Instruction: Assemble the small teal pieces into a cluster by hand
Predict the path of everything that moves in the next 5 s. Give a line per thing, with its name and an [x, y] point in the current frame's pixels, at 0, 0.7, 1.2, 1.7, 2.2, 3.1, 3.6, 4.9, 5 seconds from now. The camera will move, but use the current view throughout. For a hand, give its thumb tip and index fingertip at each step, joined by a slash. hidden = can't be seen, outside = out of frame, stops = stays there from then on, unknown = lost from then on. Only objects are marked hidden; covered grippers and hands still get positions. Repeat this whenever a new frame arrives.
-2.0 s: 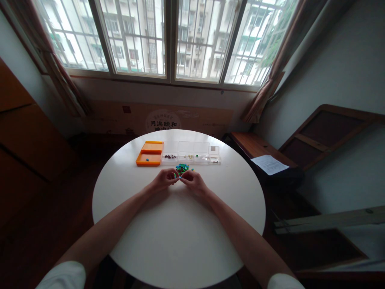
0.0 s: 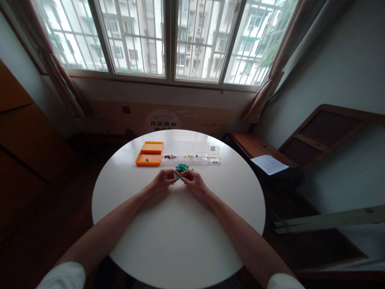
small teal piece: [180, 177] [180, 177] [180, 177] [164, 169] [149, 161] stops
left hand: [180, 179]/[180, 177] [180, 179]/[179, 178] [179, 177]/[179, 176] [149, 159]/[146, 155] [174, 176]/[175, 175] [171, 174]/[173, 172] [171, 174]/[174, 172] [167, 171]/[170, 171] [167, 171]/[169, 171]
right hand: [181, 178]/[181, 177] [181, 178]/[181, 178] [181, 178]/[181, 177] [181, 178]/[181, 177] [195, 170]/[194, 166] [198, 166]/[192, 171] [196, 168]/[192, 167] [187, 172]/[186, 166] [188, 172]/[186, 167]

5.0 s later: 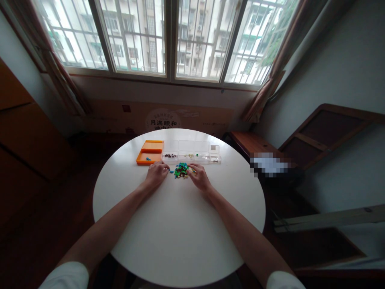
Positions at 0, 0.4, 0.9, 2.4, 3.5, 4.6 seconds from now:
small teal piece: hidden [177, 169] [182, 176] stops
left hand: [168, 170]/[169, 170] [176, 171]/[178, 170] [182, 177]/[182, 177] stops
right hand: [188, 171]/[186, 166] [187, 171]/[184, 170] [183, 176]/[182, 178] stops

